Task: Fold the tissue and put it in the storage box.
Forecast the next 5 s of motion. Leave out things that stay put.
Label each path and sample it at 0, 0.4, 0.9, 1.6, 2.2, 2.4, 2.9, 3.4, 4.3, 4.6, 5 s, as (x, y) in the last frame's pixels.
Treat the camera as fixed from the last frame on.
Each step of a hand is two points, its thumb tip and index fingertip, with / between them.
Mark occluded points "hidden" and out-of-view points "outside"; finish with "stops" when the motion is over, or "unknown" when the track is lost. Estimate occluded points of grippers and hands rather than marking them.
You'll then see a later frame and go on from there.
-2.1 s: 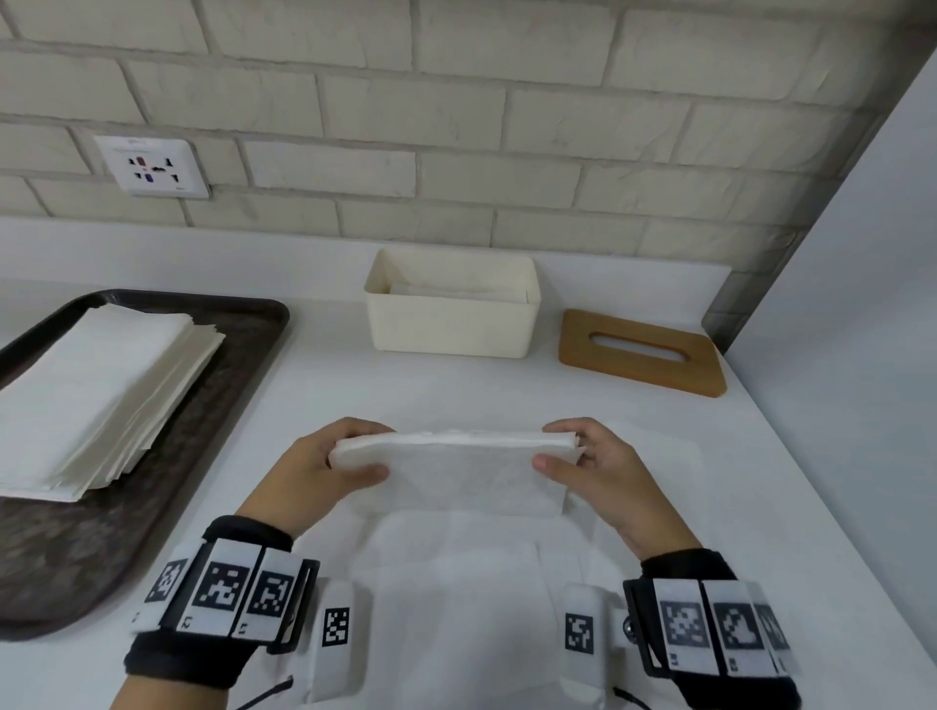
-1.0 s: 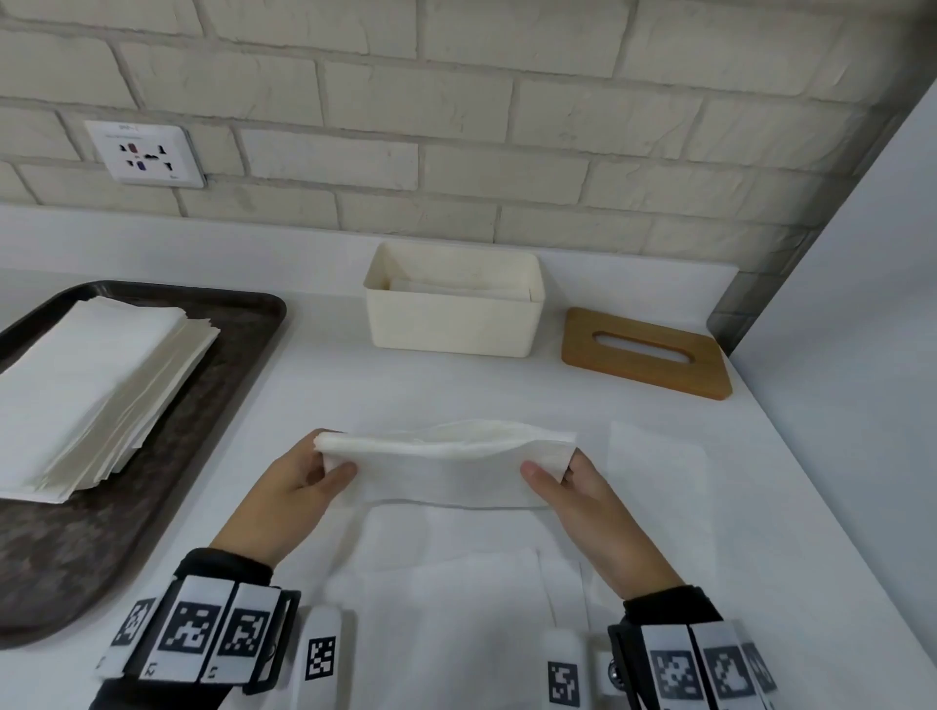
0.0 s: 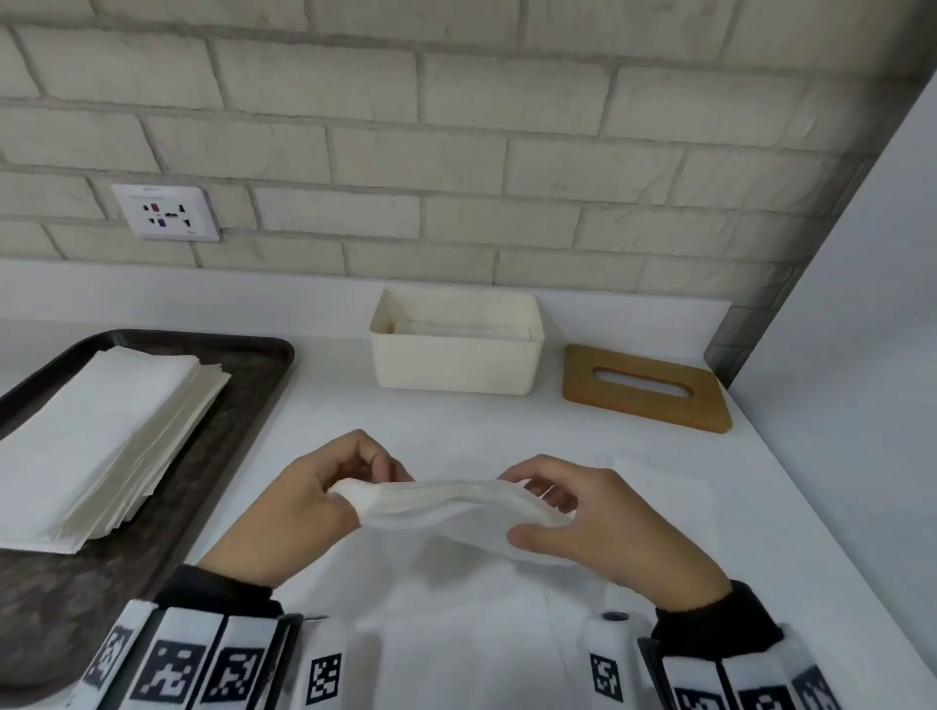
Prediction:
thin stack of white tissues: (454, 511) (474, 416) (468, 439) (473, 310) (456, 327) (461, 325) hidden hidden hidden hidden hidden
small bunch of white tissue sheets: (466, 644) (466, 644) (466, 644) (466, 644) (466, 644) (466, 644) (466, 644) (466, 644) (521, 567) (505, 562) (458, 582)
left hand: (400, 512)/(388, 503) (449, 393)/(424, 345) (450, 451)/(433, 398) (402, 293)/(393, 290) (404, 315)/(400, 298) (418, 307)/(404, 278) (482, 435)/(475, 421) (484, 686)/(467, 586) (479, 528)/(503, 549) (475, 483)/(507, 512) (439, 554)/(448, 534)
right hand: (495, 528)/(492, 488) (486, 402)/(470, 389) (463, 452)/(469, 415) (541, 303)/(549, 295) (510, 321)/(507, 333) (511, 314)/(523, 297) (635, 452)/(645, 451) (650, 564)/(716, 571) (548, 557)/(531, 545) (525, 548)/(510, 544) (587, 668)/(642, 585)

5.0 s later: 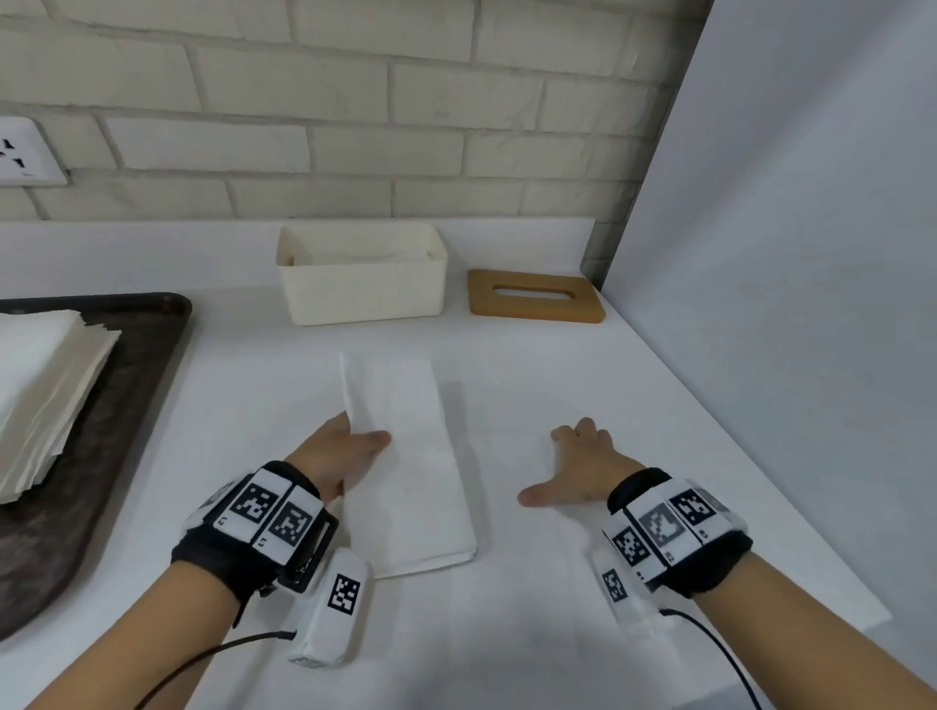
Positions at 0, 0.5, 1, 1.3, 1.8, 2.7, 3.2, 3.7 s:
small bunch of white tissue sheets: (407, 466) (416, 477) (448, 449) (439, 417) (468, 377) (430, 380) (373, 216) (362, 250)
left hand: (388, 439)/(391, 428) (390, 465)/(400, 440) (402, 378)/(440, 397) (419, 388)/(422, 358) (400, 404)/(401, 399) (384, 405)/(370, 402) (314, 222)/(309, 218) (310, 243)/(316, 255)
right hand: (520, 494)/(553, 434) (524, 406)/(528, 405) (460, 403)/(454, 398) (455, 362)/(474, 320) (499, 344)/(496, 327) (472, 381)/(462, 369) (427, 233)/(427, 231) (415, 257)/(414, 262)

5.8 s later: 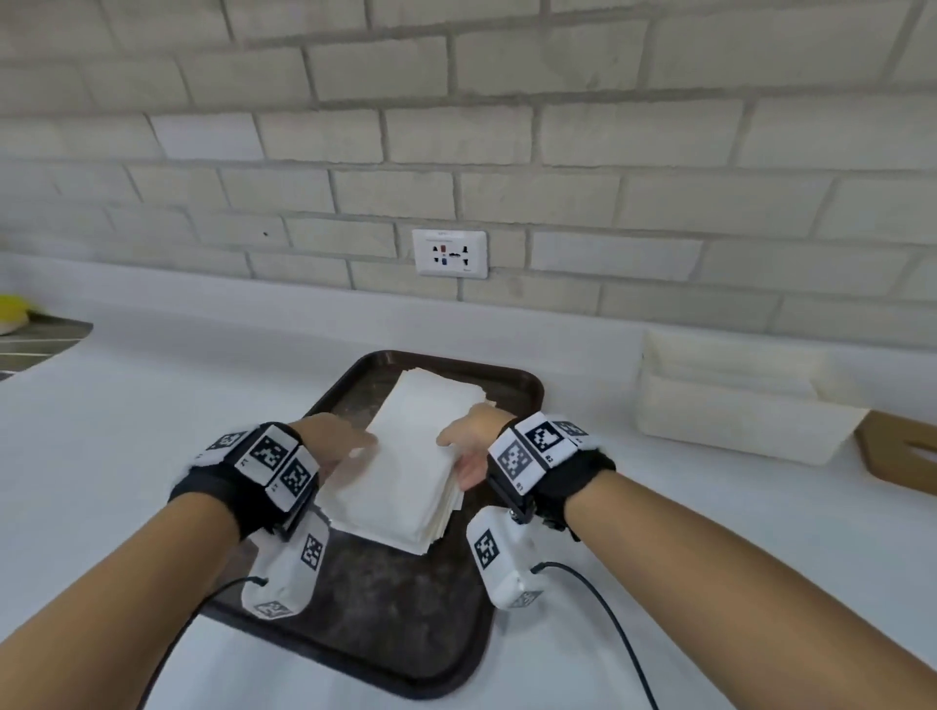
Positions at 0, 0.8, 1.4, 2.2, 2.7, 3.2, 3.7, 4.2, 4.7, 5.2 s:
thick stack of white tissues: (406, 457) (427, 456) (500, 438) (773, 592) (725, 607) (785, 588) (819, 606) (796, 551) (765, 561) (755, 540)
left hand: (370, 436)/(356, 449) (412, 451)/(380, 427) (468, 471)/(486, 421) (801, 596)/(788, 546) (671, 558)/(641, 612) (813, 672)/(739, 553) (812, 673)/(794, 519) (782, 578)/(779, 525) (800, 651)/(741, 539) (775, 598)/(722, 511)
right hand: (438, 444)/(445, 442) (437, 450)/(441, 452) (521, 454)/(508, 399) (892, 574)/(864, 516) (856, 571)/(867, 596) outside/(934, 567) outside outside outside/(916, 566) outside/(910, 555)

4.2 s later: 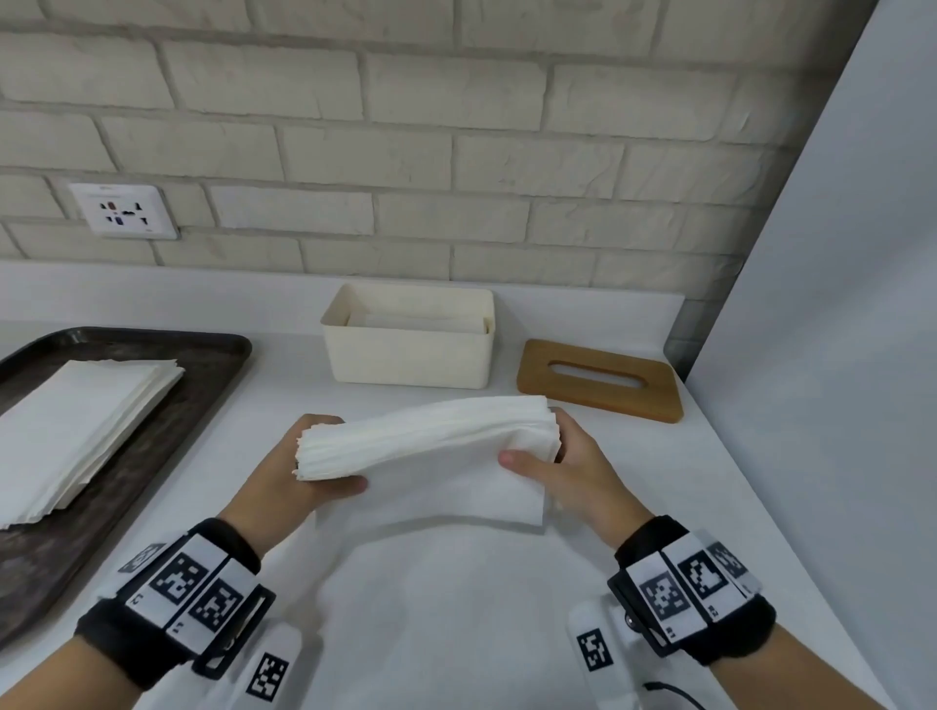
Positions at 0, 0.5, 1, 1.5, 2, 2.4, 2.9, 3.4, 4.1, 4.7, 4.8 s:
thick stack of white tissues: (432, 461) (427, 472) (415, 452) (414, 455) (411, 448) (411, 426) (407, 424) (407, 413) (414, 414) (426, 340) (424, 318)
left hand: (363, 483)/(348, 438) (364, 540)/(366, 458) (350, 500)/(355, 438) (347, 506)/(353, 418) (349, 493)/(351, 414) (354, 437)/(354, 388) (407, 384)/(380, 287) (398, 437)/(396, 362) (415, 459)/(421, 395) (370, 386)/(373, 362) (359, 331)/(351, 322)
right hand: (499, 452)/(516, 419) (492, 489)/(493, 454) (494, 483)/(490, 446) (478, 506)/(475, 445) (480, 479)/(485, 418) (479, 454)/(477, 415) (423, 431)/(429, 379) (399, 432)/(436, 366) (407, 427)/(429, 367) (486, 306)/(483, 285) (488, 300)/(487, 286)

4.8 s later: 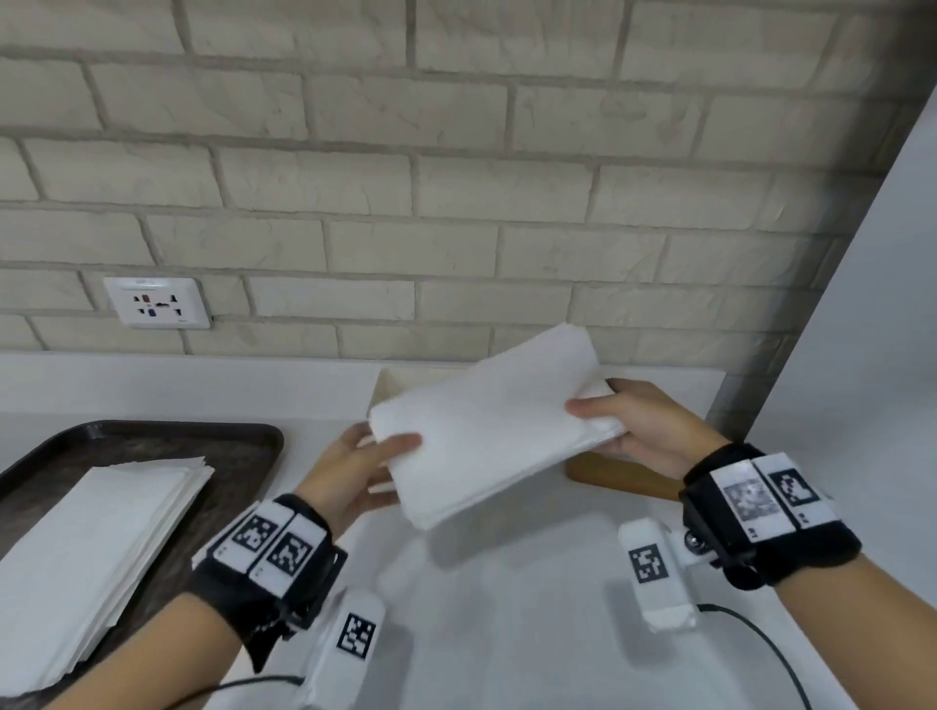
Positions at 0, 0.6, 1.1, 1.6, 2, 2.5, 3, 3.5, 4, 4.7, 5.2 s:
thick stack of white tissues: (495, 425) (458, 388) (459, 406) stops
medium stack of white tissues: (91, 564) (91, 564) (91, 564) (91, 564) (91, 564) (78, 564) (98, 548) (161, 497) (406, 525) (511, 547) (502, 519)
left hand: (426, 441)/(406, 423) (409, 386)/(384, 350) (429, 391)/(420, 391) (385, 389)/(388, 394) (34, 506)/(29, 519) (51, 569)/(22, 586) (77, 577)/(47, 532) (84, 533)/(123, 495) (318, 529)/(321, 505) (473, 563)/(468, 504) (449, 522)/(448, 501)
right hand: (562, 405)/(555, 386) (504, 395)/(535, 358) (487, 402)/(496, 404) (460, 384)/(469, 380) (182, 493)/(207, 492) (93, 574)/(123, 578) (133, 557)/(124, 561) (180, 521)/(250, 407) (455, 537)/(457, 502) (585, 565)/(584, 529) (577, 524)/(575, 493)

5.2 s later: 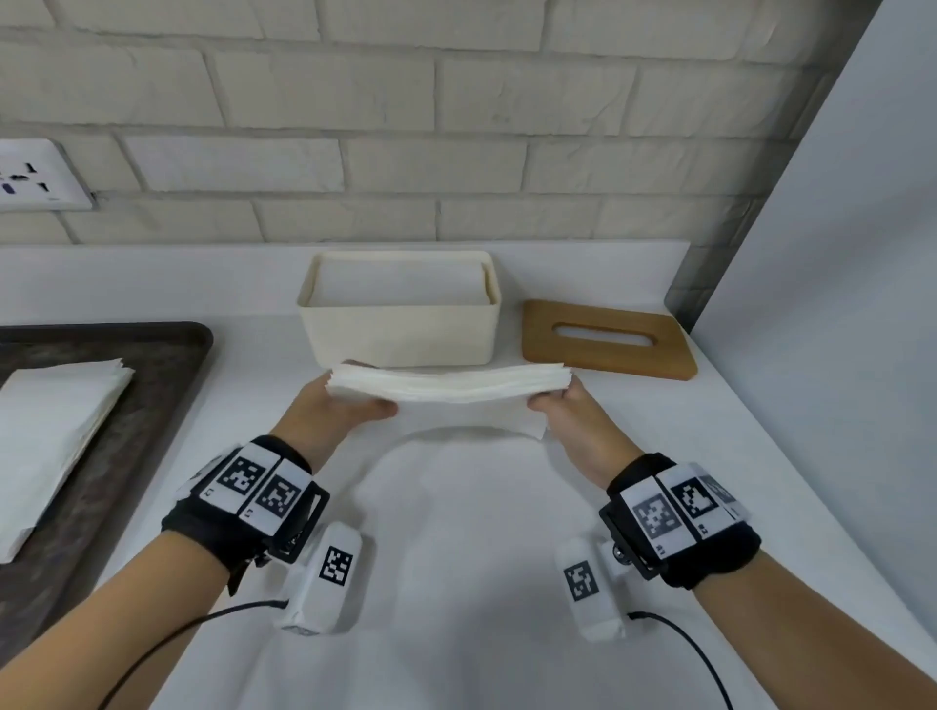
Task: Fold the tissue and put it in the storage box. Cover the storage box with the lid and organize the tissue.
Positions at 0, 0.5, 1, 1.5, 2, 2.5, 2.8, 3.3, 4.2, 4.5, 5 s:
medium stack of white tissues: (451, 398) (446, 397) (446, 408) (444, 419) (446, 419) (408, 226) (397, 275) (400, 282) (403, 280) (403, 280) hidden
slotted wooden lid: (606, 338) (606, 338) (606, 338) (606, 338) (606, 338) (606, 338) (606, 338) (606, 338) (608, 341) (577, 283) (406, 280)
left hand: (394, 404)/(391, 382) (414, 425)/(395, 379) (391, 446)/(380, 402) (383, 434)/(395, 381) (391, 444)/(390, 409) (351, 241)/(343, 238) (328, 284)/(327, 284) (370, 287)/(371, 298) (339, 329)/(318, 305) (343, 326)/(319, 301) (351, 324)/(331, 306)
right hand: (528, 397)/(527, 369) (496, 432)/(520, 381) (524, 416)/(525, 384) (507, 463)/(492, 413) (506, 447)/(499, 415) (462, 253)/(459, 243) (450, 285)/(475, 260) (431, 284)/(433, 303) (560, 374)/(560, 331) (530, 287)/(528, 246) (358, 303)/(363, 266)

